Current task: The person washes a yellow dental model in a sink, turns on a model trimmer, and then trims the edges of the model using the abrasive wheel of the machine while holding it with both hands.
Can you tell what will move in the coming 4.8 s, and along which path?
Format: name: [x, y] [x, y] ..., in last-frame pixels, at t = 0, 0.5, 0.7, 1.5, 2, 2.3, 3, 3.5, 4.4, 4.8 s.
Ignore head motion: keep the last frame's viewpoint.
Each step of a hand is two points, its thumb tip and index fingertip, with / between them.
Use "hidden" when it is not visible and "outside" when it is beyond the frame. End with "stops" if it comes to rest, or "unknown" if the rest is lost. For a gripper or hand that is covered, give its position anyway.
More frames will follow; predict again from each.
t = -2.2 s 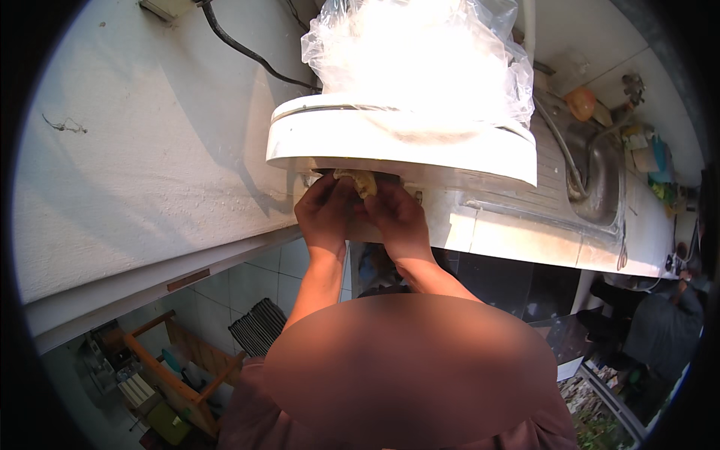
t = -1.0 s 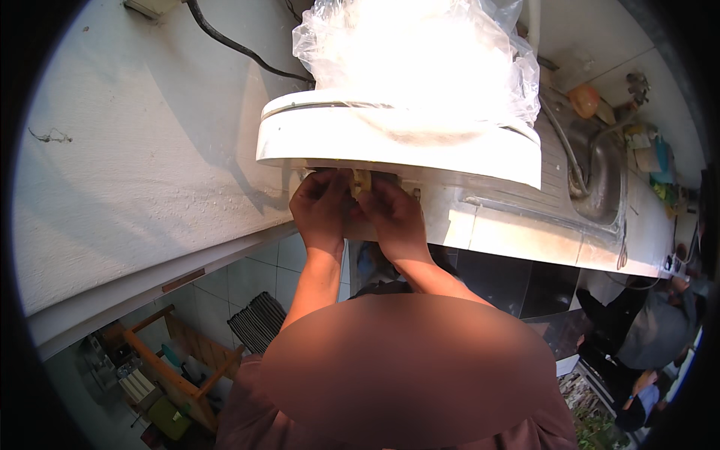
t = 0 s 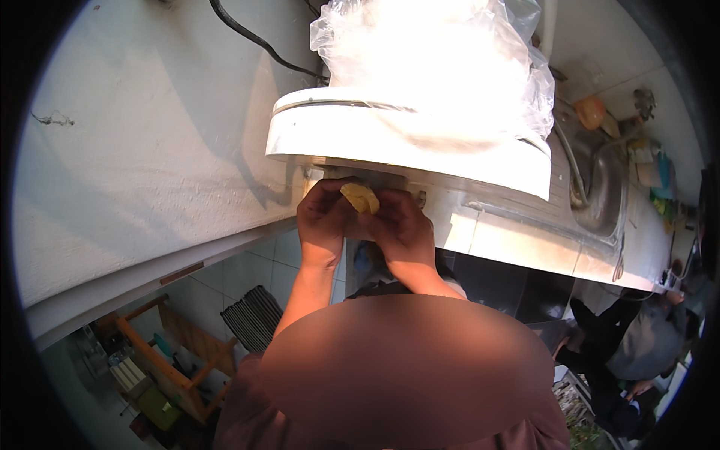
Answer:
yellow dental model: [360, 197] [363, 190] [363, 186] [360, 185] [359, 184] [359, 183] [359, 183] [357, 194] [357, 166] [358, 164]
left hand: [350, 195]/[351, 182] [351, 190]/[351, 176] [349, 187]/[351, 173] [346, 177]/[347, 175] [343, 174]/[346, 172] [342, 172]/[347, 171] [343, 170]/[346, 169] [347, 201]/[342, 176] [342, 172]/[341, 162] [345, 167]/[344, 161]
right hand: [366, 218]/[376, 196] [368, 211]/[376, 188] [366, 207]/[371, 189] [369, 188]/[362, 190] [369, 179]/[362, 191] [370, 175]/[363, 189] [370, 174]/[362, 184] [370, 208]/[377, 181] [378, 174]/[375, 169] [377, 170]/[375, 164]

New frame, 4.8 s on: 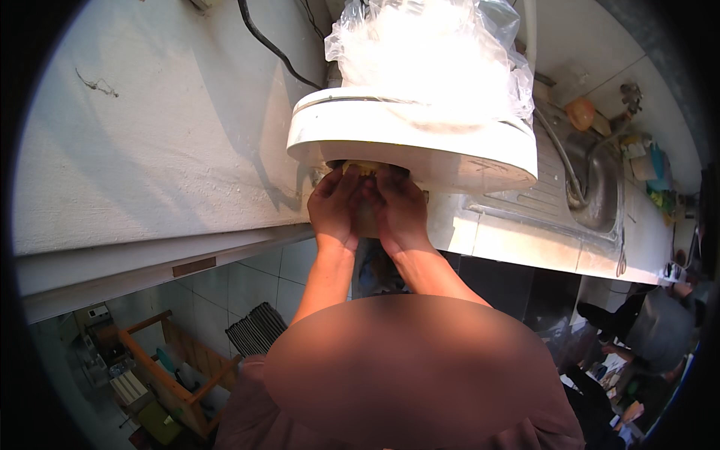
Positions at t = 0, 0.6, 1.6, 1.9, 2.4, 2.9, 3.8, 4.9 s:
left hand: [353, 170]/[351, 166] [353, 168]/[352, 168] [354, 167]/[351, 166] [355, 166]/[352, 166] [357, 166]/[353, 166] [356, 165]/[353, 166] [361, 162]/[356, 161] [362, 194]/[356, 173]

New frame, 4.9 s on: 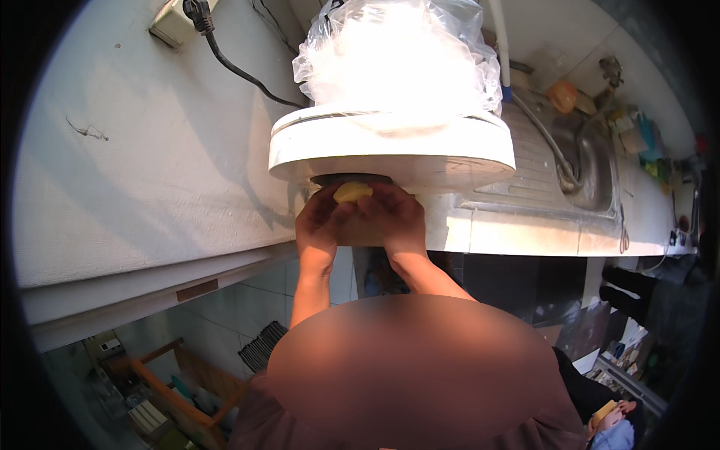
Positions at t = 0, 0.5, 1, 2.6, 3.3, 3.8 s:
left hand: [349, 206]/[342, 186] [344, 200]/[340, 188] [343, 192]/[339, 191] [342, 186]/[345, 196] [335, 194]/[348, 194] [333, 189]/[351, 191]
right hand: [362, 201]/[366, 188] [363, 188]/[361, 190] [365, 178]/[358, 185] [368, 181]/[361, 182] [360, 188]/[355, 191] [356, 186]/[350, 193]

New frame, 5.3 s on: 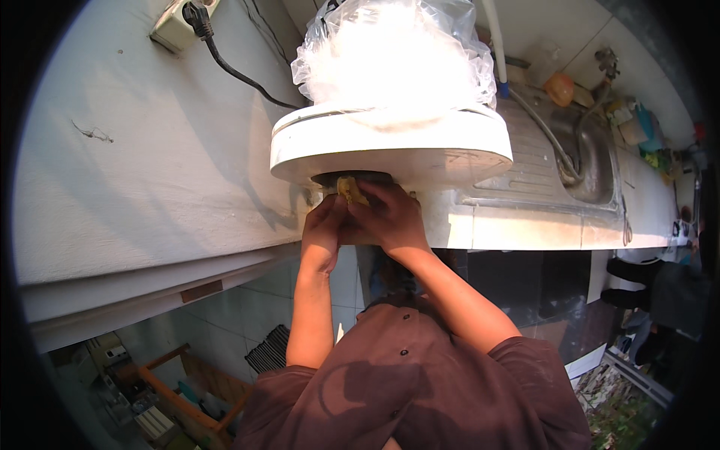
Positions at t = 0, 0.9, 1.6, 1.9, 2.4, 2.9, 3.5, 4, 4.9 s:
yellow dental model: [351, 190] [354, 186] [350, 176] [349, 175] [349, 174] [350, 175] [349, 175] stops
left hand: [339, 199]/[349, 194] [343, 195]/[346, 188] [341, 185]/[343, 180] [341, 183]/[343, 180] [340, 183]/[342, 180] [341, 182]/[341, 180] [340, 182]/[341, 179] [335, 183]/[338, 183] [337, 191]/[334, 186]
right hand: [355, 207]/[361, 184] [365, 197]/[363, 180] [362, 184]/[361, 183] [361, 182]/[360, 181] [361, 182]/[359, 180] [362, 181]/[362, 183] [363, 180]/[362, 183] [360, 181]/[357, 182] [361, 186]/[357, 181]

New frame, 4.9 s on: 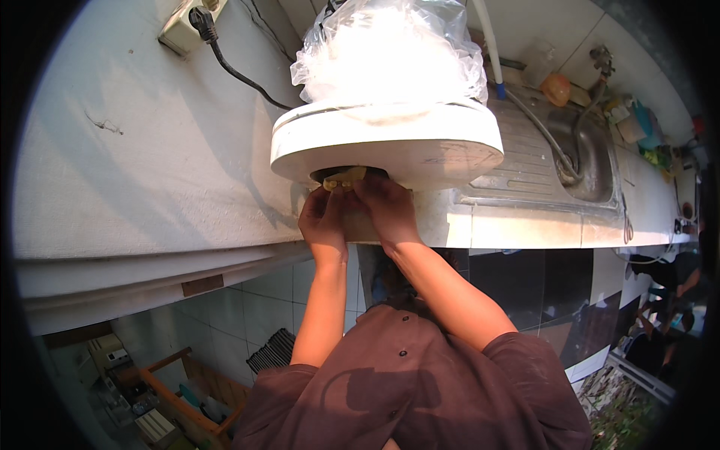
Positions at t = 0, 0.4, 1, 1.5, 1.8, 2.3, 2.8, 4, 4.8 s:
yellow dental model: [344, 178] [345, 181] [347, 174] [349, 173] [352, 182] [353, 186] [356, 188] [358, 173] [355, 172]
left hand: [336, 190]/[334, 185] [336, 194]/[336, 186] [339, 180]/[340, 178] [339, 180]/[341, 177] [336, 191]/[337, 181] [347, 200]/[338, 178] [344, 201]/[340, 181] [345, 176]/[342, 178] [342, 173]/[340, 178]
right hand: [359, 185]/[356, 180] [359, 190]/[357, 184] [357, 181]/[358, 179] [358, 181]/[360, 178] [363, 184]/[359, 182] [363, 196]/[363, 190] [364, 198]/[370, 179] stops

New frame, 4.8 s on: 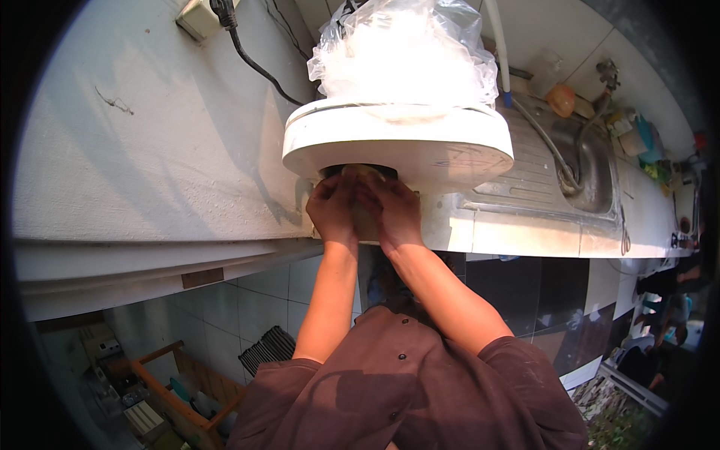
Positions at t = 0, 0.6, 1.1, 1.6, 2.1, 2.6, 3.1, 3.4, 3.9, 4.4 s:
yellow dental model: [363, 171] [364, 171] [356, 175] [359, 173] [358, 174] [362, 176] [364, 175] [357, 192] [360, 193] [356, 181]
left hand: [350, 171]/[347, 176] [354, 170]/[351, 174] [360, 181]/[351, 176] [359, 179]/[354, 177] [360, 174]/[352, 180] [364, 172]/[353, 178] [368, 177]/[352, 176] [364, 197]/[351, 184] [363, 200]/[351, 185] [360, 190]/[345, 181]
right hand: [374, 179]/[374, 179] [379, 181]/[376, 179] [375, 190]/[369, 189] [374, 181]/[371, 187] [376, 178]/[372, 180] [379, 179]/[373, 180] [379, 186]/[371, 184] [369, 212]/[368, 188] [370, 193]/[368, 184] [368, 178]/[362, 188]

